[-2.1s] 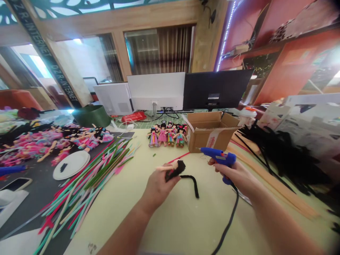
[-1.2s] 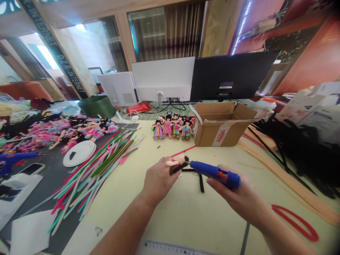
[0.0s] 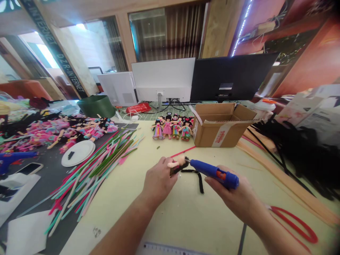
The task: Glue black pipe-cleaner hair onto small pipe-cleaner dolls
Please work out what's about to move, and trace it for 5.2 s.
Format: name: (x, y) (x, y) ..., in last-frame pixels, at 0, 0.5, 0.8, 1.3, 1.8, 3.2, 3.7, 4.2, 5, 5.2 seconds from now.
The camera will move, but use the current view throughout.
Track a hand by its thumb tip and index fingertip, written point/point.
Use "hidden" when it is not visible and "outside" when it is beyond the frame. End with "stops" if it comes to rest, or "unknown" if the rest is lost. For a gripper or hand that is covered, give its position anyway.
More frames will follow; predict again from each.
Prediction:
blue hot glue gun: (216, 173) (215, 174) (214, 174) (212, 176) (215, 174) (210, 177) (215, 174) (226, 170) (224, 173) (224, 174)
right hand: (206, 177)/(218, 185) (204, 177)/(216, 186) (204, 178)/(216, 187) (201, 179)/(213, 187) (205, 177)/(217, 185) (201, 180)/(213, 188) (206, 177)/(217, 185) (219, 173)/(223, 184) (218, 178)/(223, 189) (217, 178)/(224, 189)

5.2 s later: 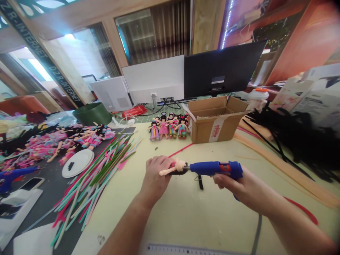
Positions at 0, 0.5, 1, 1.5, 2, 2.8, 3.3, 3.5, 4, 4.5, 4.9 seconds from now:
blue hot glue gun: (218, 169) (218, 168) (219, 168) (220, 167) (220, 166) (220, 167) (221, 166) (222, 166) (220, 168) (226, 166) (226, 166)
left hand: (173, 168)/(175, 164) (173, 167)/(175, 165) (174, 168)/(176, 165) (174, 167)/(176, 164) (174, 168)/(176, 164) (174, 168)/(176, 164) (176, 169)/(178, 164) (176, 169)/(178, 164) (177, 170)/(178, 165) (178, 175)/(176, 164) (180, 177)/(178, 165)
right hand: (211, 173)/(219, 183) (212, 172)/(220, 182) (213, 172)/(222, 182) (213, 172)/(219, 180) (214, 171)/(214, 176) (214, 172)/(215, 178) (215, 171)/(218, 177) (217, 171)/(220, 179) (216, 173)/(218, 180) (221, 171)/(218, 181) (222, 172)/(219, 181)

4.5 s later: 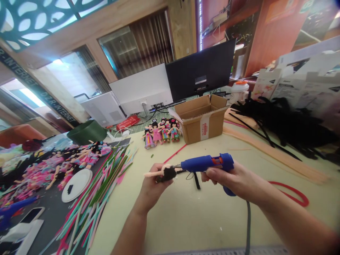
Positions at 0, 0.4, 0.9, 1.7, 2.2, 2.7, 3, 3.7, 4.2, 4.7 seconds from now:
pipe-cleaner doll with green and pink dress: (165, 174) (166, 174) (168, 175) (169, 176) (167, 175) (167, 175) (167, 175) (170, 177) (171, 178) (172, 178)
left hand: (171, 179)/(168, 169) (173, 181)/(170, 169) (175, 183)/(173, 174) (176, 185)/(175, 175) (175, 184)/(173, 172) (174, 185)/(171, 170) (175, 185)/(173, 171) (176, 184)/(176, 173) stops
right hand: (203, 169)/(205, 178) (204, 170)/(206, 179) (201, 171)/(205, 181) (200, 171)/(209, 181) (200, 170)/(206, 179) (200, 171)/(205, 179) (201, 171)/(204, 178) (198, 173)/(205, 181) stops

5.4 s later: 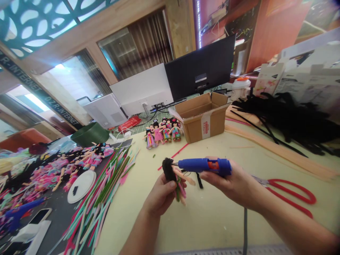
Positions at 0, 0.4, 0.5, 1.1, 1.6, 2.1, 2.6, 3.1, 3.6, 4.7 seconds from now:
right hand: (198, 172)/(202, 176) (198, 172)/(204, 177) (199, 172)/(205, 178) (200, 173)/(212, 180) (201, 174)/(215, 180) (201, 175)/(214, 181) (202, 173)/(217, 179) (203, 172)/(219, 178) (200, 175)/(213, 181) (201, 172)/(214, 179)

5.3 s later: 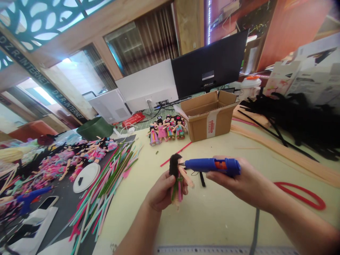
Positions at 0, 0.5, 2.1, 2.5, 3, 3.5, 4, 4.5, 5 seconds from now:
blue hot glue gun: (214, 166) (217, 161) (226, 151) stops
pipe-cleaner doll with green and pink dress: (177, 178) (176, 178) (164, 165) (165, 168) (179, 174) (181, 178) (179, 178) (180, 177) (181, 176)
short bent black pipe cleaner: (201, 175) (201, 175) (201, 175) (200, 174) (191, 148) (183, 159) (182, 161) (182, 160) (185, 158)
left hand: (175, 177)/(185, 173) (174, 176)/(183, 171) (165, 167)/(167, 162) (170, 173)/(171, 165) (184, 183)/(184, 173) (191, 189)/(192, 178) (173, 167)/(191, 181) (175, 168)/(188, 184) (179, 168)/(195, 180)

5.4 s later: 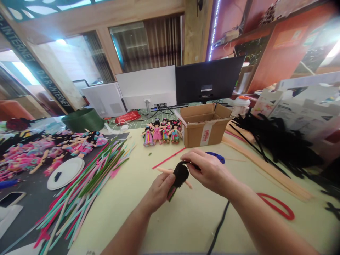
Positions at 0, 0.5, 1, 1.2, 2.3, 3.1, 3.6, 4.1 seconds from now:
short bent black pipe cleaner: (183, 162) (181, 162) (183, 161) (182, 161) (182, 164) (180, 163) (176, 162) (175, 162)
left hand: (176, 171)/(188, 185) (172, 169)/(183, 186) (169, 168)/(176, 183) (167, 167)/(177, 180) (168, 166)/(177, 174) (170, 167)/(176, 176) (167, 166)/(176, 172) (166, 164)/(175, 173)
right hand: (189, 164)/(183, 163) (190, 163)/(183, 163) (190, 164)/(181, 163) (189, 165)/(180, 163) (186, 169)/(177, 164) (185, 167)/(174, 163) (181, 171)/(173, 160) (180, 172)/(172, 160)

